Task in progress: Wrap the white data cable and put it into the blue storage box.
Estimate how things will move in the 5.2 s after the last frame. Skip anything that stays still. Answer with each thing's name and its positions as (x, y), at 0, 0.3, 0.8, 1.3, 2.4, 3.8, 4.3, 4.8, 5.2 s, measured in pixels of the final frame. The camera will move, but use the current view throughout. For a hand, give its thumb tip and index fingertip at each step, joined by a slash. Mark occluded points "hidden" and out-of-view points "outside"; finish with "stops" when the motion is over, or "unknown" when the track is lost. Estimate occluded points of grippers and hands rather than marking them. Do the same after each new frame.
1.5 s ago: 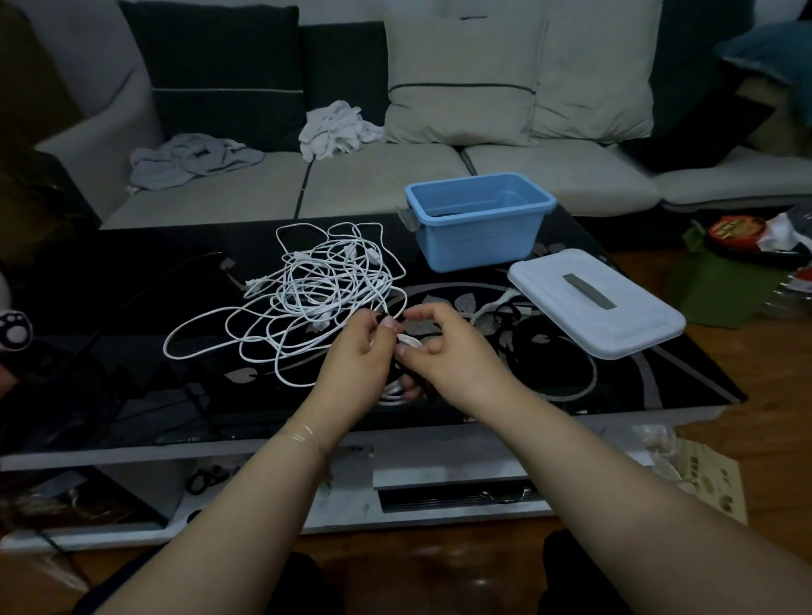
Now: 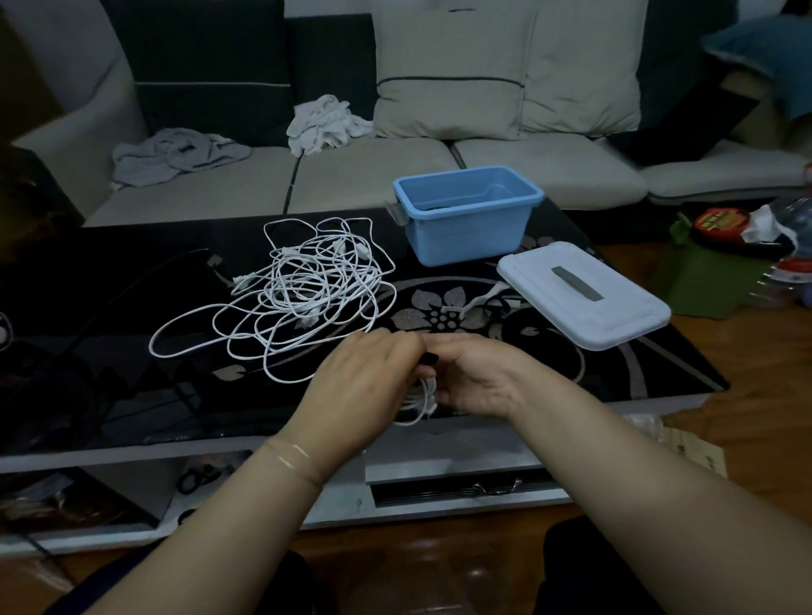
coiled white cable with black tie: (416, 393) (410, 383) (395, 388) (406, 393) (386, 368) (393, 369) (398, 381) (399, 369) (390, 350)
left hand: (424, 360)/(408, 363) (417, 356)/(404, 363) (411, 354)/(400, 349) (411, 369)/(416, 353) (381, 334)/(390, 322) (400, 352)/(404, 328) (389, 351)/(380, 344) (385, 326)/(392, 312) (373, 306)/(382, 309)
right hand: (407, 354)/(398, 345) (406, 341)/(403, 312) (394, 334)/(406, 312) (403, 348)/(407, 330) (395, 312)/(395, 298) (391, 318)/(406, 346) (386, 327)/(401, 353) (387, 332)/(414, 330) (386, 322)/(400, 318)

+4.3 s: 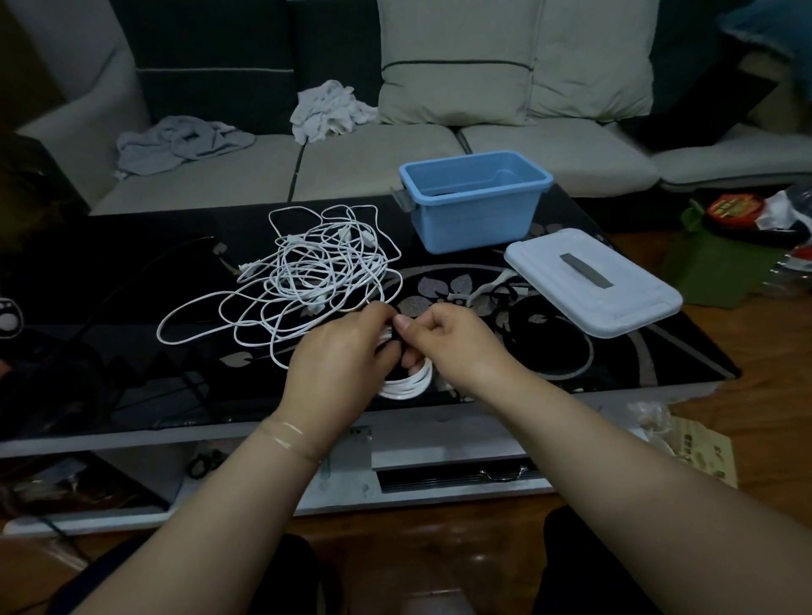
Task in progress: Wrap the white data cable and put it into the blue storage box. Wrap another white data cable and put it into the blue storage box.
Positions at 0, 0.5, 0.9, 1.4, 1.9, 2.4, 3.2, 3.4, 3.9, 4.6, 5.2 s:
coiled white cable with black tie: (405, 368) (406, 355) (396, 336) (459, 174) (452, 181) stops
long white cable with plug: hidden hidden hidden hidden hidden hidden (371, 319) (398, 311) (394, 303) (399, 364) (304, 369)
left hand: (396, 337)/(387, 330) (392, 311)/(399, 297) (380, 292)/(389, 295) (381, 251)/(387, 248) (401, 246)/(389, 239) (394, 294)/(378, 279) (381, 330)/(369, 330) (400, 326)/(397, 326) (380, 274)/(381, 301) (409, 371)/(412, 389) (310, 308)/(320, 302)
right hand: (392, 313)/(408, 339) (394, 318)/(421, 315) (393, 308)/(407, 304) (476, 154)/(470, 178) (455, 194)/(467, 192) (475, 310)/(485, 297) (462, 318)/(460, 302) (425, 336)/(403, 298) (402, 298)/(387, 303) (382, 323)/(371, 327) (347, 381)/(342, 413)

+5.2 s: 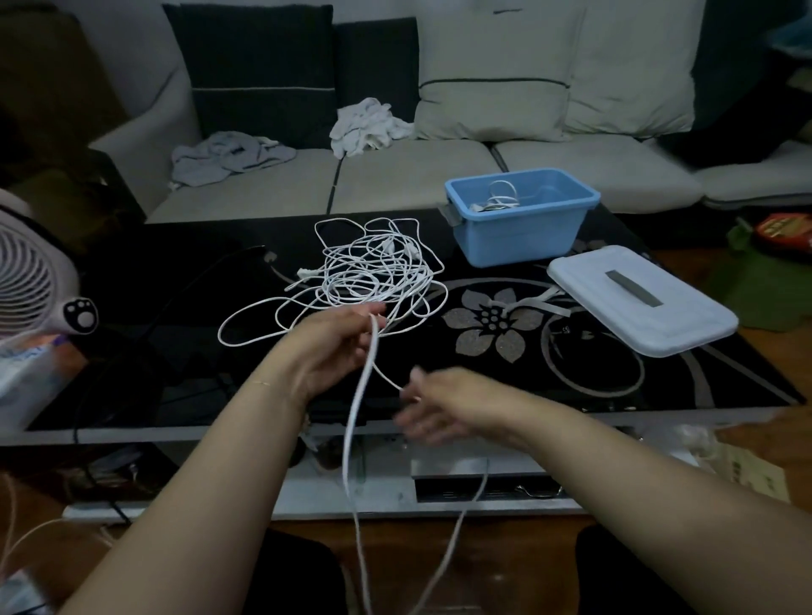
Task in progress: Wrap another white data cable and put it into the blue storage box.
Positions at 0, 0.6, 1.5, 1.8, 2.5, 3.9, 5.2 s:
long white cable with plug: (364, 374) (419, 361) (406, 363) (413, 370) (440, 374) (423, 357) (462, 372)
left hand: (370, 317)/(381, 312) (442, 328)/(426, 370) (405, 306)/(415, 317) (405, 307)/(428, 309) (448, 348)/(466, 364) (422, 300)/(435, 312) (464, 313)/(472, 354)
right hand: (407, 388)/(398, 419) (451, 312)/(453, 338) (448, 344)/(445, 363) (424, 384)/(428, 376) (435, 366)/(461, 362) (434, 380)/(421, 384) (490, 300)/(501, 331)

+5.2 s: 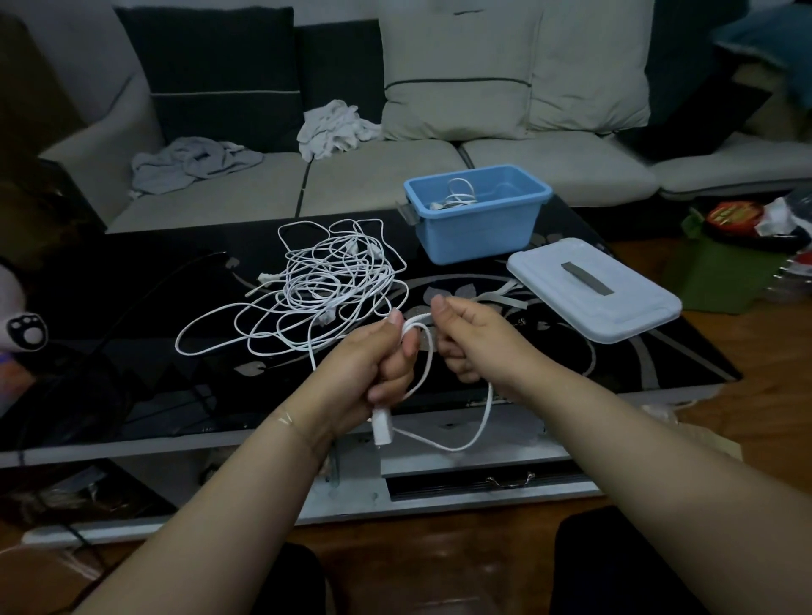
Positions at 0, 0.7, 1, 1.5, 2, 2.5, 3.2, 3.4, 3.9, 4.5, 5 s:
long white cable with plug: (406, 368) (370, 350) (382, 345) (414, 354) (375, 339) (339, 337) (406, 352) (408, 352) (374, 338) (342, 342) (406, 354)
left hand: (405, 309)/(413, 349) (370, 300)/(395, 309) (387, 306)/(406, 300) (413, 322)/(433, 375) (365, 293)/(411, 309) (320, 288)/(344, 278) (409, 329)/(407, 360) (409, 328)/(428, 373) (374, 294)/(420, 302) (321, 278)/(348, 267) (412, 324)/(432, 372)
right hand: (432, 295)/(444, 326) (383, 382)/(402, 400) (380, 376)/(381, 393) (415, 344)/(450, 356) (444, 291)/(453, 322) (384, 373)/(382, 374) (392, 370)/(430, 367) (410, 345)/(442, 343) (432, 302)/(442, 336) (372, 397)/(356, 369) (387, 370)/(433, 369)

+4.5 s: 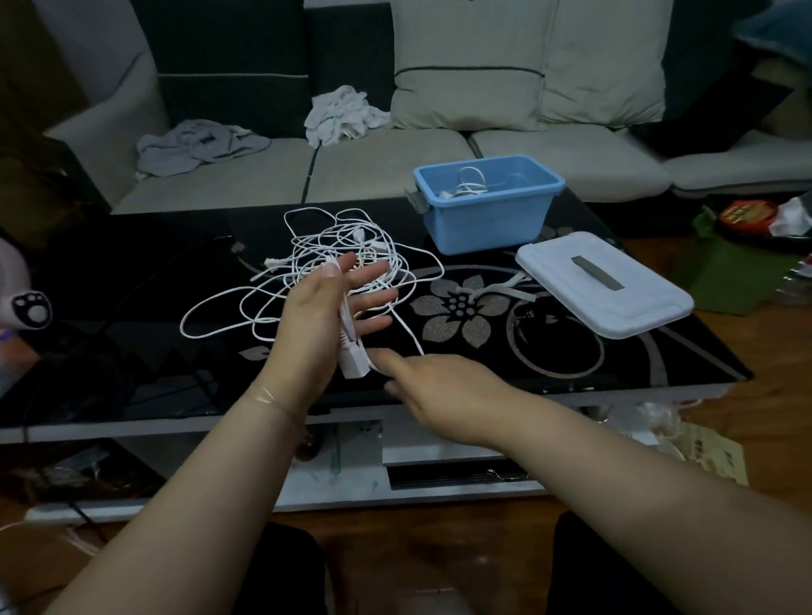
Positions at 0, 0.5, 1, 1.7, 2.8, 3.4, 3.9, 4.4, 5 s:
long white cable with plug: (350, 327) (416, 341) (383, 337) (349, 314) (411, 356) (352, 306) (350, 299) (409, 337) (361, 306)
left hand: (331, 261)/(358, 252) (423, 310)/(442, 360) (401, 293)/(436, 320) (328, 261)/(363, 254) (423, 304)/(459, 354) (328, 256)/(372, 254) (357, 270)/(367, 248) (438, 339)/(434, 356) (340, 255)/(394, 259)
right hand: (380, 383)/(364, 356) (397, 356)/(443, 357) (429, 298)/(421, 320) (379, 368)/(383, 359) (423, 310)/(438, 326) (383, 345)/(382, 349) (380, 382)/(368, 358) (420, 333)/(459, 325) (416, 321)/(417, 336)

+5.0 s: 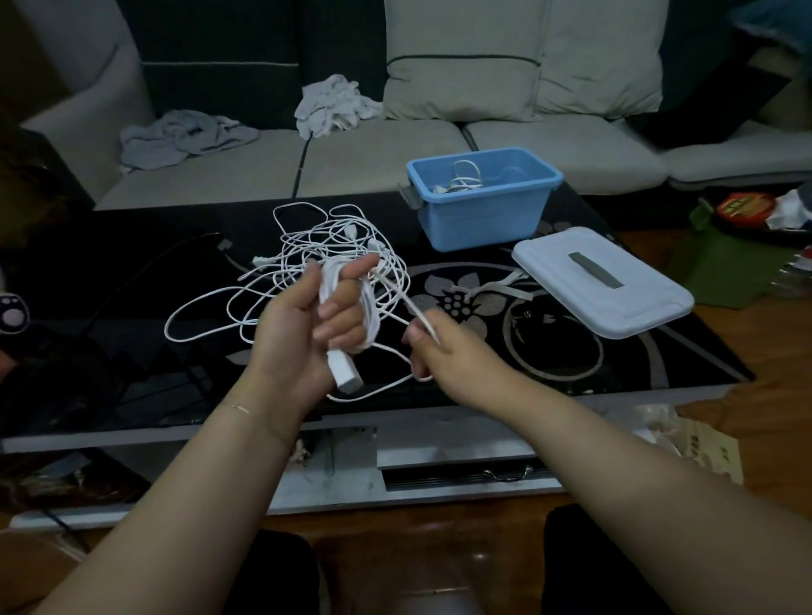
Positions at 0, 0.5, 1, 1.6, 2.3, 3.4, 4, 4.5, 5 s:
long white cable with plug: (350, 311) (337, 327) (411, 352) (381, 327) (373, 336) (397, 342) (347, 328) (351, 315) (395, 356)
left hand: (327, 258)/(385, 262) (307, 256)/(348, 260) (410, 301)/(427, 362) (372, 274)/(432, 304) (367, 280)/(394, 277) (404, 305)/(445, 330) (332, 268)/(381, 276) (363, 277)/(379, 280) (445, 365)/(405, 384)
right hand: (409, 326)/(410, 341) (360, 377)/(375, 379) (395, 355)/(412, 353) (432, 304)/(431, 327) (380, 387)/(384, 382) (434, 288)/(435, 323) (371, 365)/(387, 370) (366, 387)/(388, 391) (396, 363)/(413, 360)

